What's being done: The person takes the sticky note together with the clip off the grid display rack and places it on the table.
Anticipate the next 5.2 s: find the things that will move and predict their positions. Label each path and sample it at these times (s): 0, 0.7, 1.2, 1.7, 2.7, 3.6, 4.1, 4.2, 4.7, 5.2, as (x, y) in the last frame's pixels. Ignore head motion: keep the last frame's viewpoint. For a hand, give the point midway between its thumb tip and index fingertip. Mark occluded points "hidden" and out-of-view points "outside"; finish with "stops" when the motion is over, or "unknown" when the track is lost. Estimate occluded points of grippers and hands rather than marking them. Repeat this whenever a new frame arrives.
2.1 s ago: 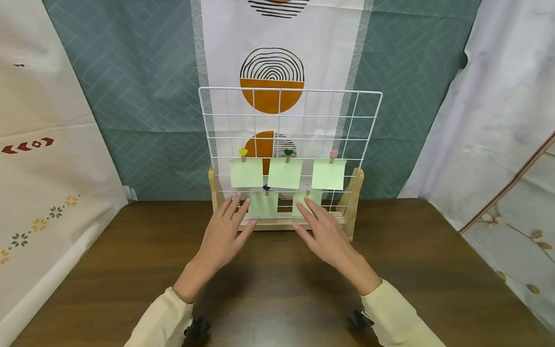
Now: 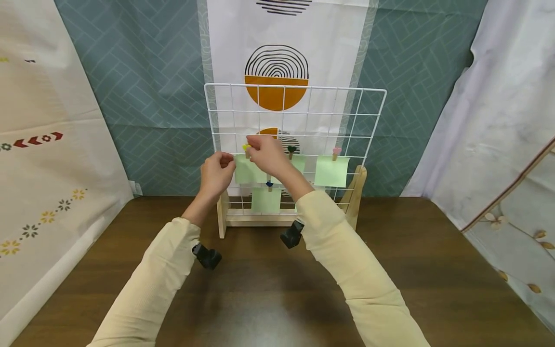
light green sticky note: (250, 171) (250, 170) (249, 170) (249, 170) (250, 174) (242, 207) (235, 218) (234, 220) (221, 232) (207, 244)
yellow heart clip: (245, 148) (246, 148) (246, 149) (247, 150) (252, 145) (279, 174) (295, 198) (298, 201) (322, 213) (344, 222)
left hand: (230, 159) (229, 158) (231, 158) (232, 158) (230, 163) (225, 193) (217, 205) (216, 207) (204, 219) (192, 230)
right hand: (244, 142) (241, 146) (241, 148) (241, 149) (246, 144) (273, 174) (290, 198) (295, 200) (319, 212) (341, 221)

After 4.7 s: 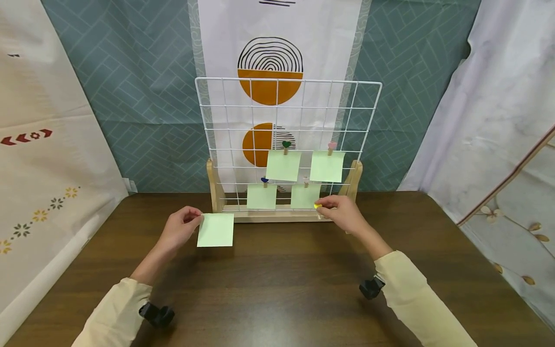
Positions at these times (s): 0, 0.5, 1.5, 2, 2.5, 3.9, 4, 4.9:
light green sticky note: (216, 229) (203, 241) (188, 250) (193, 250) (192, 249) (196, 255) stops
yellow heart clip: (317, 209) (340, 218) (367, 235) stops
left hand: (199, 216) (187, 228) (174, 238) (175, 239) (176, 238) (186, 210) (191, 207) (229, 181)
right hand: (314, 208) (336, 217) (363, 233) (363, 234) (364, 234) (361, 203) (360, 197) (334, 167)

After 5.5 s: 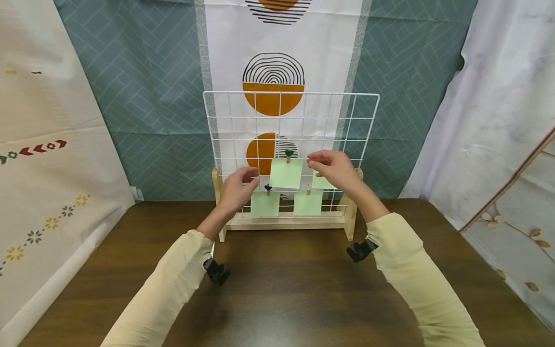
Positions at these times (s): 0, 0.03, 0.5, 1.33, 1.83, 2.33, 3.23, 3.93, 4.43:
light green sticky note: (286, 173) (286, 173) (286, 173) (287, 174) (288, 174) (288, 174) (287, 175) (270, 186) (252, 204)
green heart clip: (289, 155) (289, 155) (289, 155) (288, 153) (288, 154) (288, 153) (291, 149) (299, 154) (311, 171)
left hand: (254, 175) (255, 174) (268, 170) stops
right hand: (306, 161) (305, 161) (292, 152) (283, 148) (282, 152) (283, 153) (287, 147) (294, 152) (307, 169)

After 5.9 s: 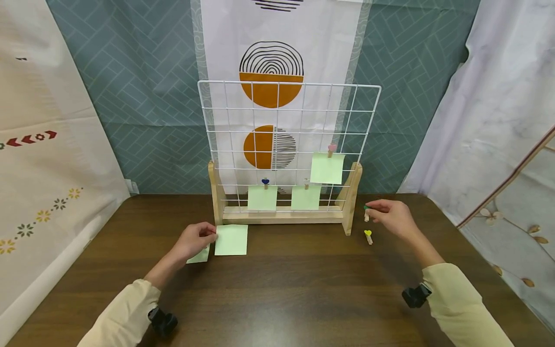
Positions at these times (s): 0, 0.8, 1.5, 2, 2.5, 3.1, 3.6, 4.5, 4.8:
light green sticky note: (232, 240) (225, 245) (226, 245) (228, 245) (225, 249) stops
green heart clip: (367, 213) (379, 234) stops
left hand: (214, 237) (206, 242) (206, 242) (206, 241) (199, 237) (198, 232) (212, 222) (254, 194) (265, 184)
right hand: (365, 209) (376, 231) (374, 234) (373, 234) (377, 233) (376, 221) (372, 199) (353, 160) (346, 153)

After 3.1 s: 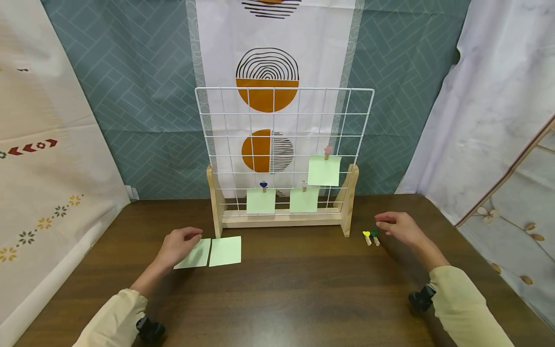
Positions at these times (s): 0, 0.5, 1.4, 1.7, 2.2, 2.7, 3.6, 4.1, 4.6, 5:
left hand: (198, 236) (211, 226) (252, 197) (263, 187) (286, 177) (307, 175) (309, 174) (309, 174) (308, 174) (302, 177)
right hand: (374, 221) (370, 200) (349, 162) (342, 155) (334, 150) (327, 149) (323, 148) (324, 149) (325, 145) (325, 144)

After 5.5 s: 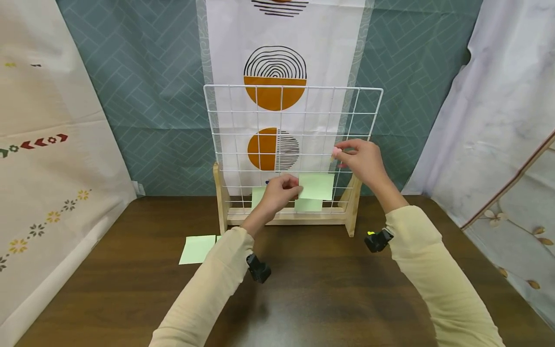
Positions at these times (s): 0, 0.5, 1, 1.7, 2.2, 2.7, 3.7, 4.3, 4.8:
light green sticky note: (316, 186) (304, 192) (289, 214) (268, 234) (261, 240) (261, 242) stops
pink heart clip: (336, 154) (338, 167) (349, 178) (371, 197) (379, 218) (384, 228) (387, 237) stops
left hand: (299, 188) (287, 198) (272, 220) (254, 238) (244, 244) (245, 246) (243, 248) (236, 245) (229, 234)
right hand: (332, 150) (336, 162) (346, 174) (369, 194) (377, 214) (381, 225) (383, 235) (385, 232) (386, 216)

